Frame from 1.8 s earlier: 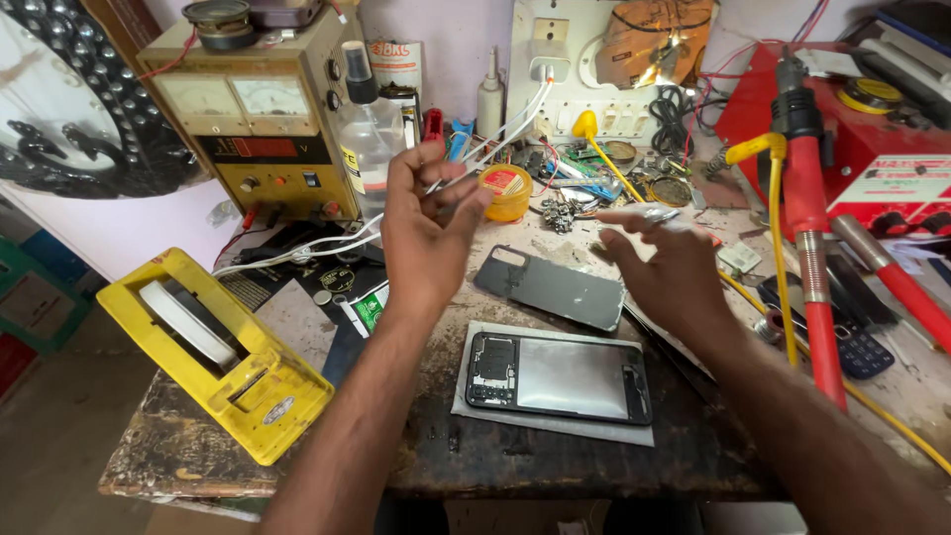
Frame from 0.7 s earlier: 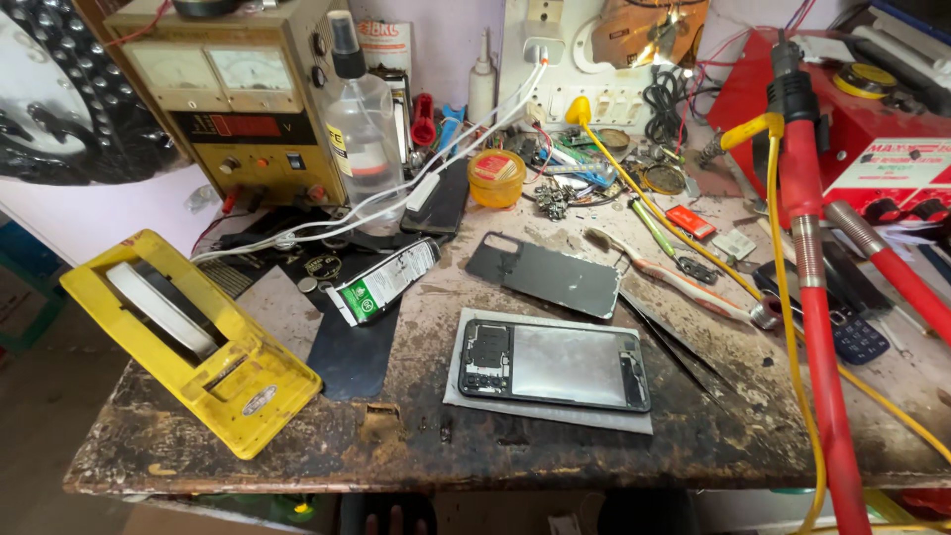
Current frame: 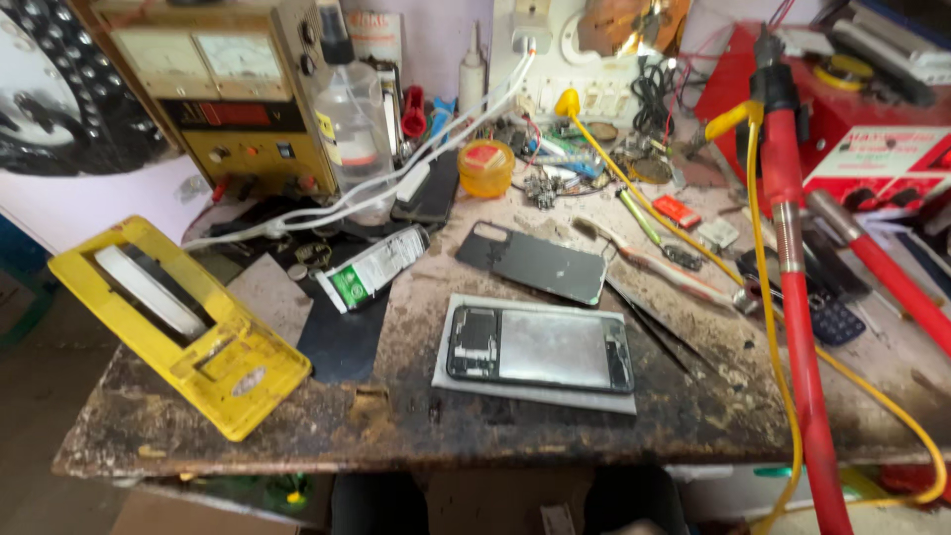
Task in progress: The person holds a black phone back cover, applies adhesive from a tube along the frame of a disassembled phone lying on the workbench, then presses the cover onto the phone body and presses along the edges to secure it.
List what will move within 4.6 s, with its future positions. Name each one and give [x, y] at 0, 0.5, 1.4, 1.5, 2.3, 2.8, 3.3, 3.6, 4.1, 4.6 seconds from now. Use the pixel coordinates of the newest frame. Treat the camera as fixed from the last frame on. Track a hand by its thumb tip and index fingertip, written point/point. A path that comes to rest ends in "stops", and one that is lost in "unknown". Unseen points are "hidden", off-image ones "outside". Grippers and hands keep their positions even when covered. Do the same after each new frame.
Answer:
black phone back cover: [530, 263] [537, 262] [585, 241] [570, 236] [560, 218] [560, 229] [567, 231] [558, 218] [560, 220] [551, 156]
left hand: [499, 475]/[517, 468] [522, 218]/[533, 195] [517, 199]/[515, 210] [512, 191]/[512, 202] [499, 163]/[501, 170] [506, 173]/[508, 177] [512, 179]/[514, 180] [497, 165]/[498, 173] [489, 166]/[479, 179] [459, 150]/[469, 155]
right hand: [592, 490]/[586, 479] [601, 261]/[615, 259] [675, 189]/[665, 219] [663, 201]/[661, 218] [683, 219]/[667, 209] [669, 221]/[677, 192] [670, 234]/[679, 202] [693, 237]/[686, 222] [604, 249]/[632, 207] [735, 227]/[734, 207]

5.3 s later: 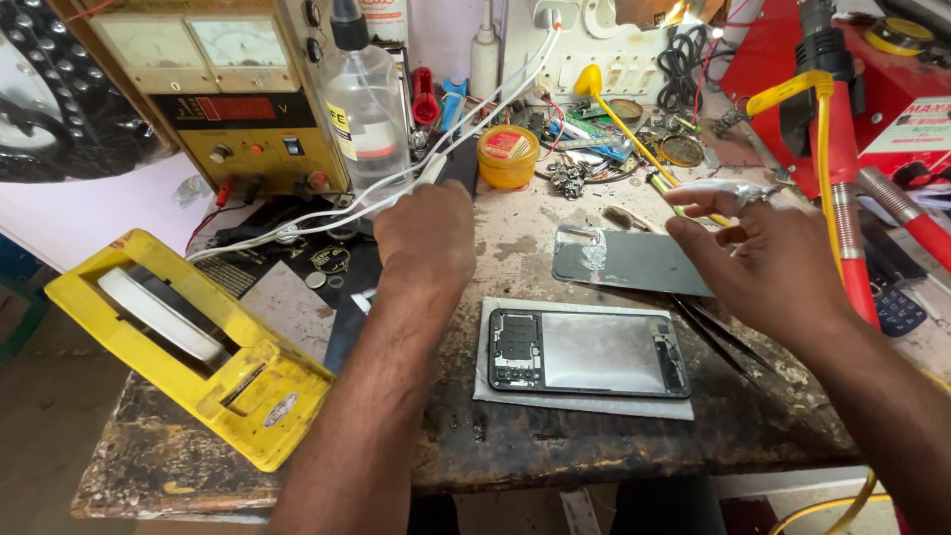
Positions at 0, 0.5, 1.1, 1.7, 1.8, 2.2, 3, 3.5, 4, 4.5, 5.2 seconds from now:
black and green adhesive tube: [367, 296] [580, 119] [732, 112] [771, 293] [785, 360] [821, 372] [846, 382] [828, 380] [820, 378] [818, 382] [820, 386]
disassembled phone body: [587, 352] [587, 352] [587, 352] [584, 347] [583, 346] [612, 347] [612, 347] [612, 347] [612, 347] [612, 347] [588, 361]
small black tube cap: hidden [476, 125] [652, 173] [752, 394] [751, 454] [756, 444] [758, 450] [768, 466] [771, 466] [767, 470] [754, 475]
left hand: [450, 218]/[448, 196] [538, 137]/[497, 120] [659, 278]/[573, 164] [648, 374]/[546, 287] [645, 365]/[565, 290] [779, 424]/[750, 326] [758, 458]/[696, 313] [655, 439]/[546, 323] [704, 518]/[704, 489] [538, 381]/[536, 374] [507, 404]/[497, 386]
right hand: [678, 233]/[684, 208] [629, 131]/[630, 103] [693, 125]/[747, 61] [763, 265]/[728, 235] [779, 329]/[727, 301] [815, 334]/[767, 314] [845, 358]/[800, 308] [822, 349]/[769, 312] [833, 347]/[778, 315] [829, 349]/[770, 321] [821, 355]/[752, 327]

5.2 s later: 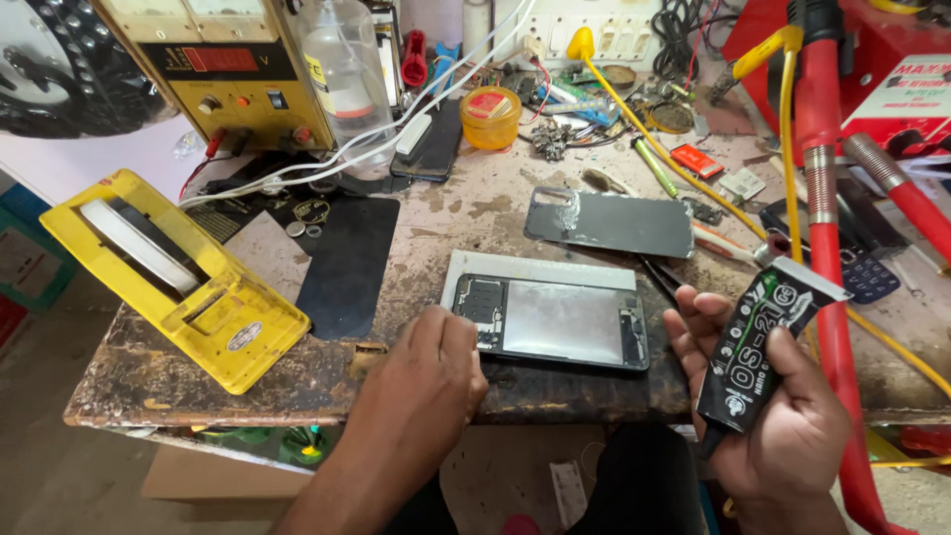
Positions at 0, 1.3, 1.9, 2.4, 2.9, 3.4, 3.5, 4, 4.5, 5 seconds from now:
black and green adhesive tube: [762, 346] [697, 332] [722, 257] [685, 424] [643, 499] [631, 471] [646, 496] [634, 480] [693, 306] [569, 133]
left hand: [472, 361]/[463, 344] [485, 364]/[460, 218] [483, 368]/[474, 221] [637, 496]/[628, 443] [610, 519]/[609, 441] [644, 516]/[637, 420] [633, 520]/[653, 449] [643, 526]/[625, 430] [621, 325]/[629, 285] [522, 135]/[513, 141]
right hand: [785, 326]/[721, 297] [626, 372]/[674, 318] [676, 277]/[692, 255] [758, 413]/[735, 343] [698, 455]/[681, 438] [660, 478]/[671, 448] [675, 488]/[694, 446] [664, 457]/[684, 445] [702, 307]/[689, 274] [571, 118]/[549, 116]

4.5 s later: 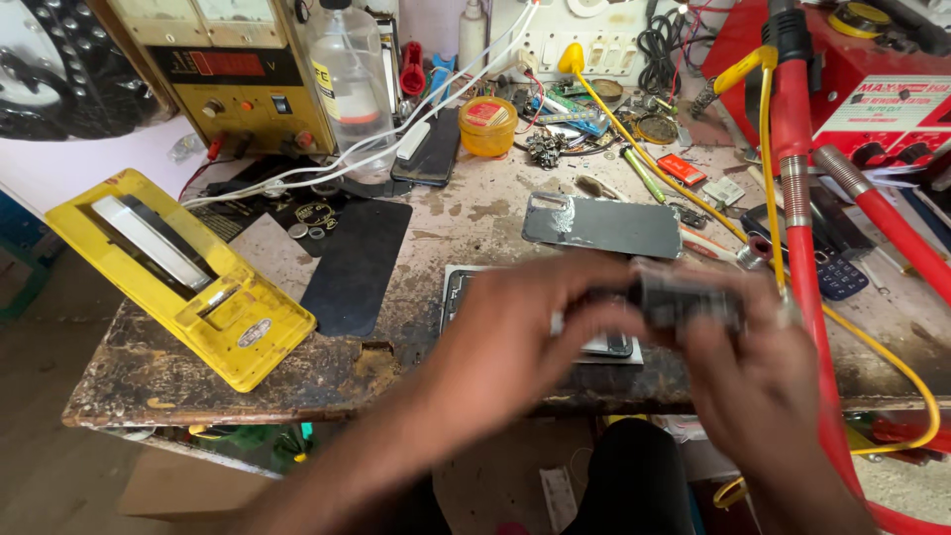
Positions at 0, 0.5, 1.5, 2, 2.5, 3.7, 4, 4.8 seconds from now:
black and green adhesive tube: [684, 302] [562, 142] [603, 130] [536, 210] [532, 263] [526, 273] [529, 271] [535, 269]
left hand: [618, 320]/[625, 282] [519, 144]/[509, 150] [473, 187]/[464, 176] [434, 310]/[407, 264] [495, 348]/[427, 212] [591, 390]/[542, 326] [587, 386]/[540, 326] [579, 379]/[544, 335]
right hand: [691, 304]/[678, 274] [565, 129]/[543, 127] [593, 129]/[578, 130] [518, 234]/[509, 209] [521, 290]/[505, 256] [514, 298]/[500, 265] [517, 294]/[506, 261] [519, 293]/[513, 258]

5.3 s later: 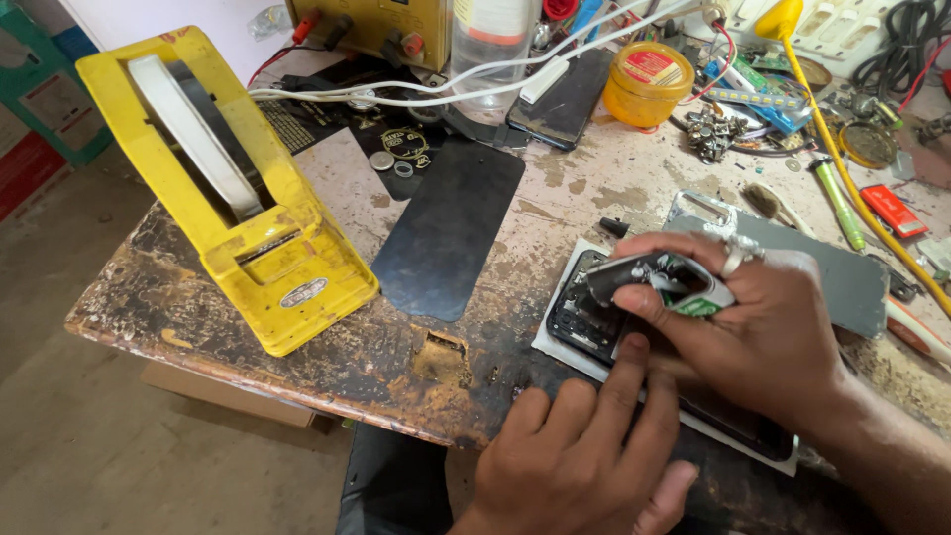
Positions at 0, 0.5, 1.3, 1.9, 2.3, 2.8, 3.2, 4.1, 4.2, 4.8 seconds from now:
black and green adhesive tube: [657, 281] [659, 274] [656, 281] [660, 264] [665, 259] [665, 258] [667, 257] [686, 241] [690, 243] [716, 253]
left hand: [684, 454]/[647, 375] [681, 457]/[645, 376] [683, 461]/[649, 376] [681, 461]/[645, 377] [681, 459]/[646, 378] [682, 460]/[646, 377] [682, 461]/[647, 380] [677, 457]/[656, 371] [673, 453]/[673, 362] [676, 451]/[671, 357]
right hand: [627, 304]/[629, 255] [628, 299]/[631, 247] [623, 303]/[625, 249] [628, 287]/[630, 240] [631, 284]/[633, 237] [635, 278]/[639, 234] [633, 278]/[638, 229] [653, 259]/[660, 217] [652, 259]/[662, 214] [676, 272]/[692, 237]

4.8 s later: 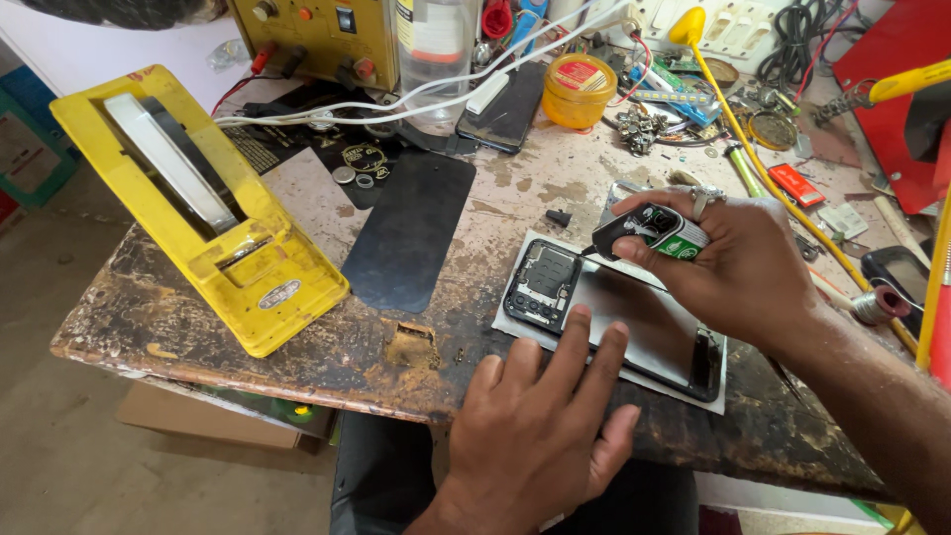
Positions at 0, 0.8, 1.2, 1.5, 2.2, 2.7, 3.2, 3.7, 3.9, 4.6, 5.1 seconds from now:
black and green adhesive tube: [651, 233] [702, 257] [723, 268] [749, 280] [793, 306] [803, 340] [812, 382] [817, 397] [814, 354] [814, 407] [787, 389]
left hand: [627, 409]/[614, 326] [617, 407]/[613, 327] [614, 406]/[614, 325] [612, 407]/[613, 327] [608, 405]/[608, 330] [616, 407]/[608, 330] [619, 407]/[610, 329] [619, 407]/[608, 330] [622, 408]/[612, 330] [581, 385]/[483, 224] [584, 386]/[487, 228]
right hand: [618, 254]/[630, 221] [666, 276]/[671, 232] [692, 287]/[697, 244] [707, 294]/[718, 255] [755, 322]/[766, 277] [765, 351]/[781, 305] [771, 390]/[785, 346] [771, 407]/[778, 358] [772, 362]/[790, 315] [770, 417]/[774, 363] [748, 401]/[751, 352]

